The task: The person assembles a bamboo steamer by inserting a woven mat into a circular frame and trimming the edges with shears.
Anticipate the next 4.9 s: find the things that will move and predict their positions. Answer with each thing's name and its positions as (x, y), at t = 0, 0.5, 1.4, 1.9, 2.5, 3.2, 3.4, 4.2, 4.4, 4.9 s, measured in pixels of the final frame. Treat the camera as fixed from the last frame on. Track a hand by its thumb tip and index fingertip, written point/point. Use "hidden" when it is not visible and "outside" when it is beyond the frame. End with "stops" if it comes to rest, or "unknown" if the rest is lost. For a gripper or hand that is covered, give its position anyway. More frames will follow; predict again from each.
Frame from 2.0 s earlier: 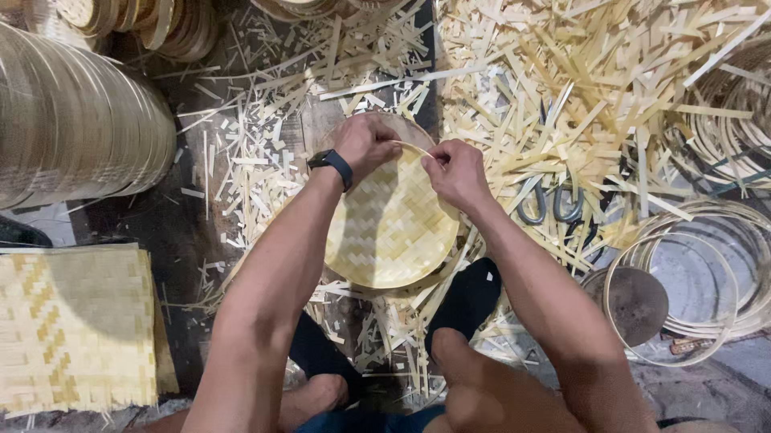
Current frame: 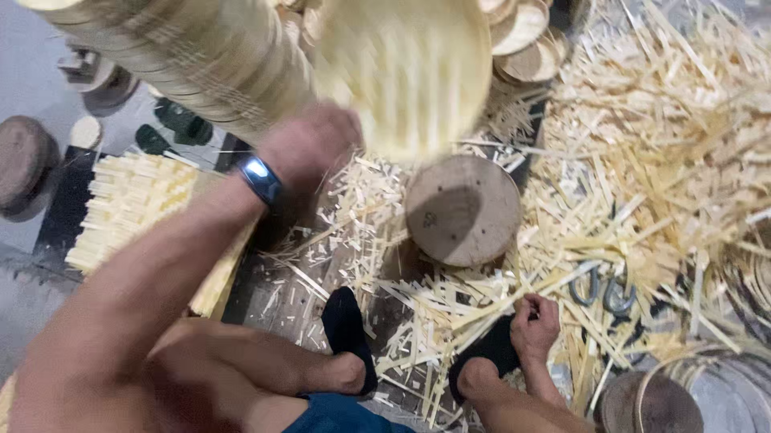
round woven bamboo tray: (402, 66) outside outside outside outside outside outside hidden hidden hidden
left hand: (342, 152)/(346, 145) outside outside outside outside outside outside (87, 52)/(84, 29) (251, 214)/(224, 190) (221, 234)/(213, 232)
right hand: (526, 304)/(528, 299) (523, 300)/(525, 294) (522, 291)/(523, 283) (524, 288)/(525, 280) (524, 282)/(524, 276) (523, 283)/(525, 279) (524, 282)/(526, 278) (526, 292)/(531, 286) (528, 296)/(530, 289) (525, 295)/(526, 291)

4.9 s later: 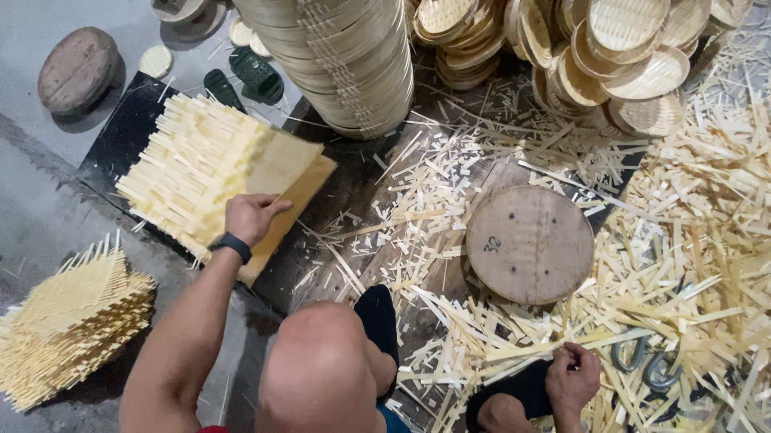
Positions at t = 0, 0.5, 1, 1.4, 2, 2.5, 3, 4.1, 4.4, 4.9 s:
square woven bamboo mat: (229, 174) (496, 208) (541, 263) (536, 252) (541, 253) (548, 260) (565, 265) (545, 263) stops
left hand: (283, 204)/(275, 200) (413, 231)/(420, 220) (468, 285)/(468, 273) (459, 236)/(450, 236) (495, 265)/(500, 243) (486, 304)/(520, 289) (487, 320)/(529, 288) (652, 344)/(654, 319) (753, 370)/(750, 384) (651, 297)/(606, 364)
right hand: (565, 352)/(567, 347) (573, 348)/(577, 345) (562, 309)/(564, 306) (560, 306)/(563, 308) (563, 310)/(566, 311) (679, 425)/(678, 417) outside outside outside (639, 370)/(654, 381)

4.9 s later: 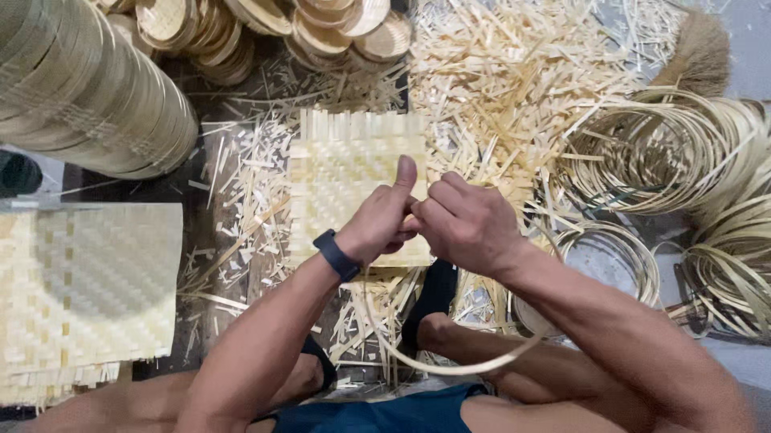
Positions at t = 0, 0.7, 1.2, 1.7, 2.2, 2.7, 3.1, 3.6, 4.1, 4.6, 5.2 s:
thin bamboo hoop: (458, 286) (424, 250) (436, 284) (432, 268) (399, 180) (393, 199) (389, 183) (361, 173) (356, 192) stops
left hand: (402, 158)/(407, 227) (389, 194)/(395, 235) (387, 147)/(392, 221) (401, 173)/(394, 217) (306, 143)/(313, 169) (309, 153)/(315, 171) (296, 155)/(302, 178) (278, 167)/(286, 157) (299, 195)/(292, 188) (299, 191)/(292, 187) (300, 196)/(294, 195)
right hand: (418, 215)/(428, 217) (433, 198)/(446, 183) (399, 213)/(407, 202) (400, 206)/(413, 189) (496, 147)/(476, 167) (481, 149)/(478, 187) (485, 148)/(474, 179) (432, 171)/(434, 166) (409, 187)/(414, 181) (405, 182)/(411, 177) (409, 193)/(414, 191)

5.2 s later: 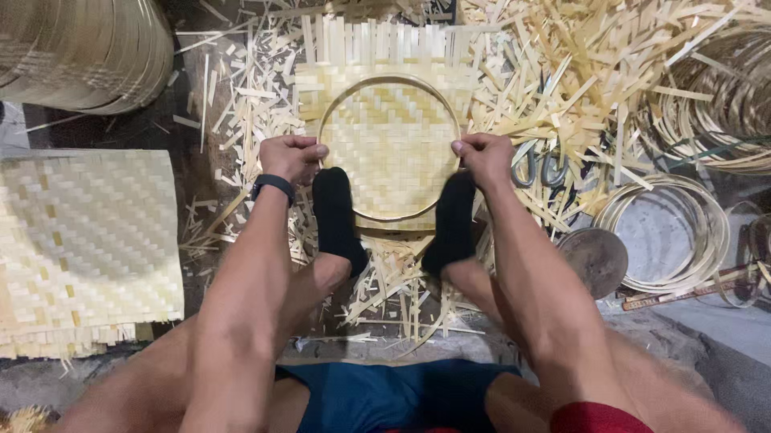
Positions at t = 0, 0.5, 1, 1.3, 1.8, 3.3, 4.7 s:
square woven bamboo mat: (385, 130) (389, 121) (394, 130) (397, 131) (395, 161) (396, 149) (405, 123)
thin bamboo hoop: (390, 147) (392, 144) (397, 147) (393, 151) (394, 164) (396, 149) (402, 182)
metal shears: (538, 160) (538, 160) (538, 160) (538, 160) (538, 160) (538, 160) (530, 181)
left hand: (324, 150)/(318, 146) (377, 82)/(375, 66) (382, 83)/(381, 82) (386, 78)/(386, 73) (386, 87)/(375, 104) (287, 138)/(284, 154) (429, 161)/(379, 152)
right hand: (455, 148)/(461, 144) (350, 208)/(357, 159) (357, 213)/(356, 176) (373, 192)/(370, 168) (411, 90)/(414, 100) (628, 147)/(641, 155) (525, 194)/(552, 187)

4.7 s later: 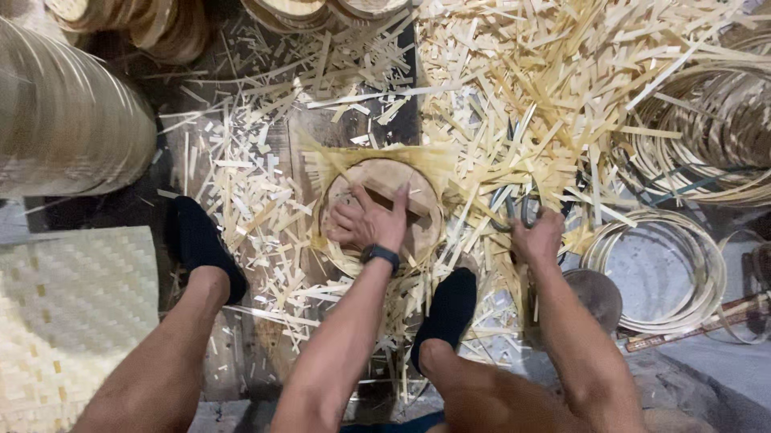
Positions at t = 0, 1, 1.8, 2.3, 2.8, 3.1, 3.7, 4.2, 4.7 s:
square woven bamboo mat: (379, 156) (400, 155) (409, 242) (417, 251) (404, 273) (395, 288) (365, 175) (371, 166) (324, 276)
thin bamboo hoop: (381, 214) (361, 207) (365, 214) (366, 214) (369, 221) (375, 224) (373, 228) (372, 227) (376, 221)
round wooden mold: (381, 210) (362, 207) (365, 214) (366, 214) (369, 221) (375, 224) (373, 228) (372, 227) (376, 221)
metal shears: (516, 202) (530, 221) (442, 206) (436, 196) (436, 199) (427, 190) (435, 198) (446, 199) (452, 206)
left hand: (405, 193)/(356, 185) (399, 222)/(342, 170) (403, 218)/(339, 176) (404, 228)/(348, 176) (401, 247)/(366, 177) (394, 251)/(373, 178) (408, 249)/(399, 242) (399, 258)/(388, 259) (415, 206)/(351, 194)
right hand: (512, 216)/(539, 208) (513, 240)/(523, 254) (443, 217)/(467, 205) (450, 205)/(470, 197) (450, 209)/(468, 208) (444, 211)/(467, 188) (455, 194)/(469, 189) (461, 208)/(468, 201) (468, 219)/(478, 213)

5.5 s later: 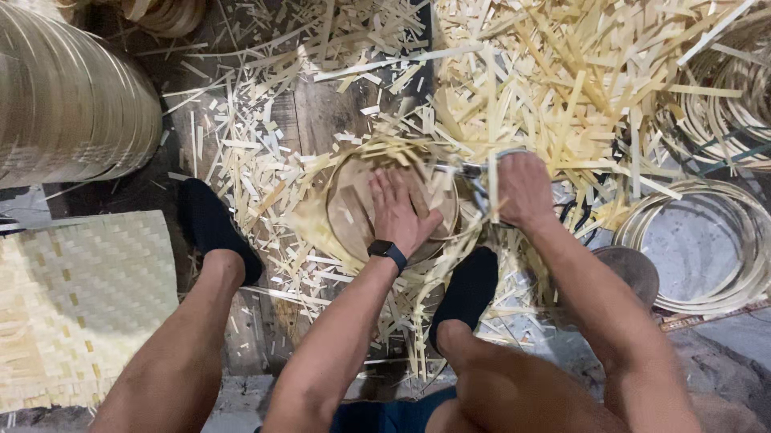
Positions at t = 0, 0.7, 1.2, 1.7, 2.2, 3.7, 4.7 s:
square woven bamboo mat: (316, 216) (326, 152) (355, 131) (385, 126) (416, 134) hidden hidden
metal shears: (472, 176) (489, 177) (492, 187) (489, 177) (488, 181) (470, 183) (529, 141)
left hand: (441, 215)/(393, 169) (417, 236)/(418, 185) (411, 240)/(425, 208) (401, 251)/(426, 225) (405, 262)/(418, 249) (436, 229)/(386, 181) (424, 231)/(407, 189)
right hand: (496, 183)/(510, 183) (504, 177)/(517, 176) (496, 175)/(507, 168) (490, 186)/(502, 167) (490, 180)/(499, 165) (489, 192)/(493, 177) (527, 157)/(540, 153)

